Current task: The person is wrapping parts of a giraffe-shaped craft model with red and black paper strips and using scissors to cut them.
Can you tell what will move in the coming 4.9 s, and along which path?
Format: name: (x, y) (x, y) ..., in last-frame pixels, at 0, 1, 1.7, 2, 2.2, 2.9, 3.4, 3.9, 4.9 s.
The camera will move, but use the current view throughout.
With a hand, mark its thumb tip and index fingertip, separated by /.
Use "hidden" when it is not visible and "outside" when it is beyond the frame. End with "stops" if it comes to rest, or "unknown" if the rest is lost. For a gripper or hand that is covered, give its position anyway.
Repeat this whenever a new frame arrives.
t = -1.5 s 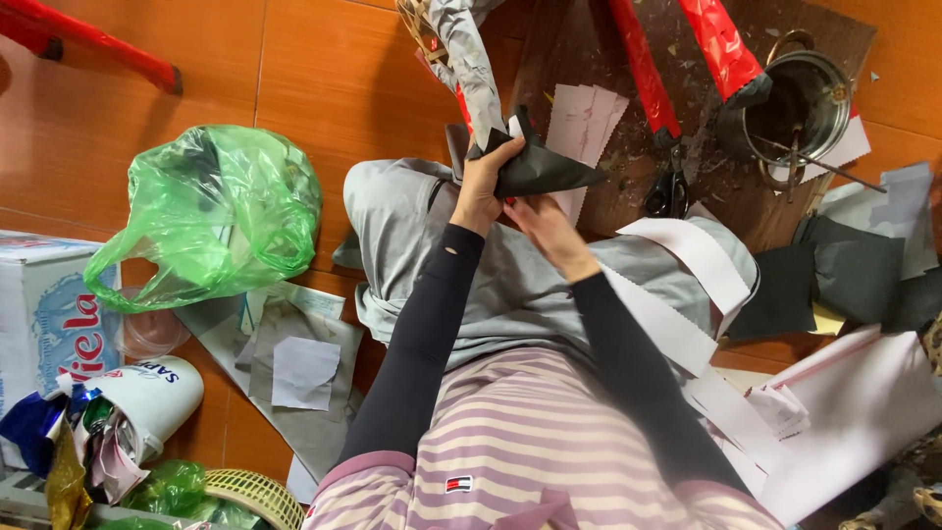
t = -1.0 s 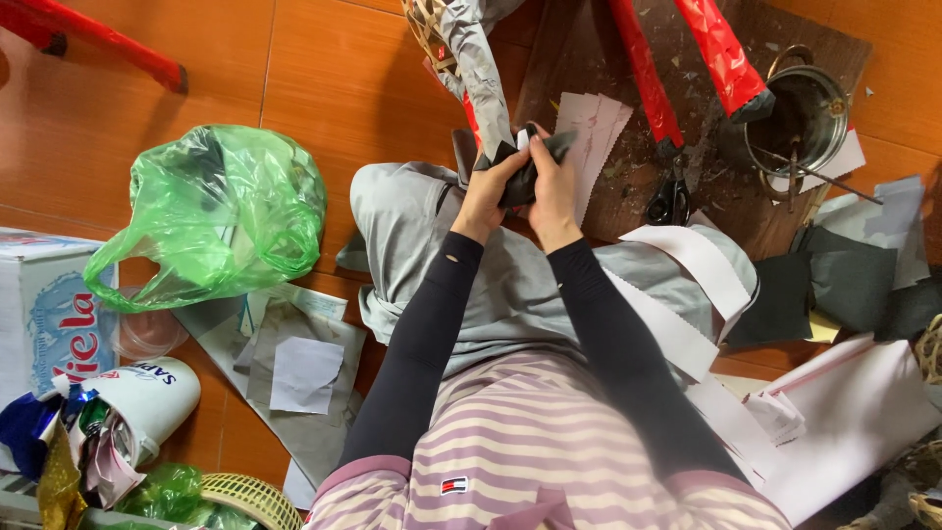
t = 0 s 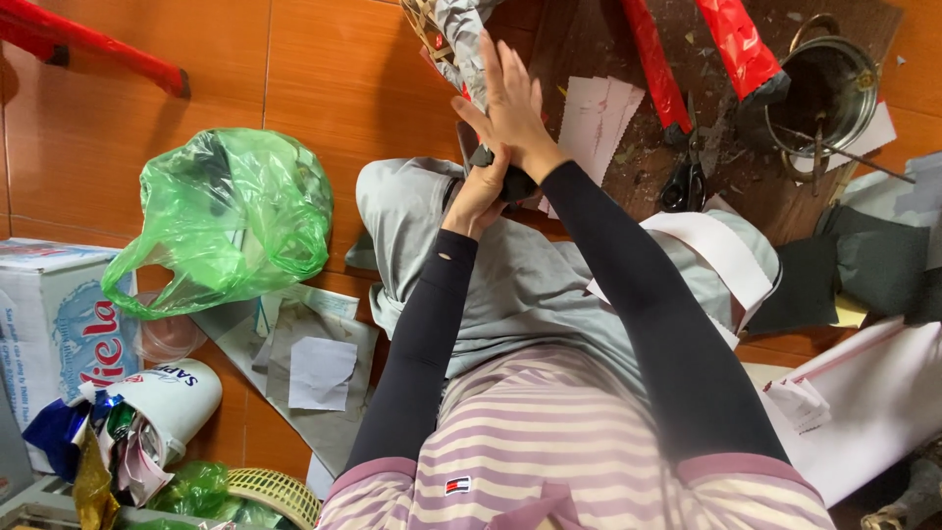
giraffe-shaped craft model with grey body and red legs: (462, 32) (466, 50) (492, 28) outside outside outside outside outside (472, 37)
black paper piece: (514, 180) (506, 168) (502, 180) (505, 180) (507, 183) (511, 179) (515, 171) (513, 185) (508, 202)
long red paper strip with white back: (721, 247) (721, 247) (721, 247) (745, 286) (733, 186) (797, 146) (805, 151) (626, 199) (597, 185)
left hand: (504, 147)/(526, 151) (512, 145)/(516, 142) (500, 156)/(509, 172) (505, 159)/(512, 170) (507, 164)/(512, 171) (514, 166)/(531, 166) (506, 134)/(519, 146) (501, 147)/(499, 125) (472, 164)/(476, 161)
right hand: (454, 104)/(482, 36) (563, 90)/(551, 61) (596, 202)/(608, 174) (676, 240)/(696, 234) (742, 176)/(749, 163) (792, 106)/(786, 104) (641, 48)/(639, 49) (512, 175)/(502, 153) (546, 171)/(533, 210)

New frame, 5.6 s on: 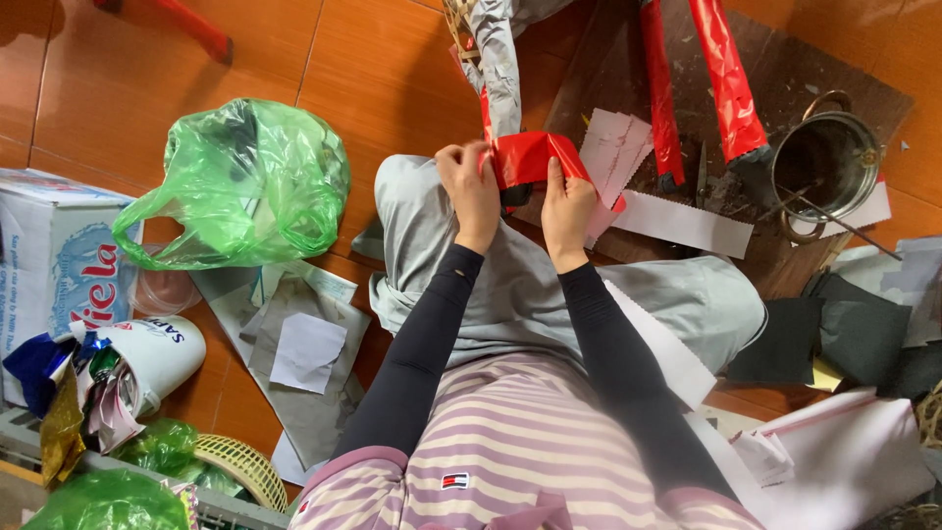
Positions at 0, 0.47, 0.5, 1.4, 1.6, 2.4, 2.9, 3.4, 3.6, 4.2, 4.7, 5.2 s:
giraffe-shaped craft model with grey body and red legs: (500, 37) (498, 42) (499, 41) (503, 38) (506, 40) (503, 46) (511, 51) (521, 37) (515, 31) (535, 3) (506, 59) (520, 23)
black paper piece: (515, 194) (519, 192) (519, 192) (518, 193) (518, 193) (524, 195) (527, 196) (530, 202) (523, 204) (519, 205) (516, 206) (516, 216)
long red paper strip with white back: (606, 206) (616, 200) (617, 200) (619, 179) (625, 183) (624, 188) (641, 189) (477, 104) (468, 138) (490, 54) (564, 70) (639, 142)
left hand: (485, 158)/(478, 143) (534, 163)/(523, 144) (533, 163)/(525, 144) (534, 159)/(528, 142) (534, 161)/(520, 143) (497, 156)/(519, 143) (487, 154)/(533, 164) (468, 177)/(432, 147) (488, 186)/(487, 183) (534, 121)/(531, 107) (526, 151)/(503, 127) (538, 172)/(515, 149)
right hand: (555, 158)/(555, 192) (557, 159)/(558, 195) (558, 159)/(559, 194) (536, 192)/(523, 206) (534, 187)/(532, 206) (507, 156)/(548, 130) (502, 151)/(516, 133) (515, 153)/(509, 142) (510, 152)/(507, 143) (496, 191)/(517, 156) (545, 152)/(538, 149) (668, 155)/(653, 152)

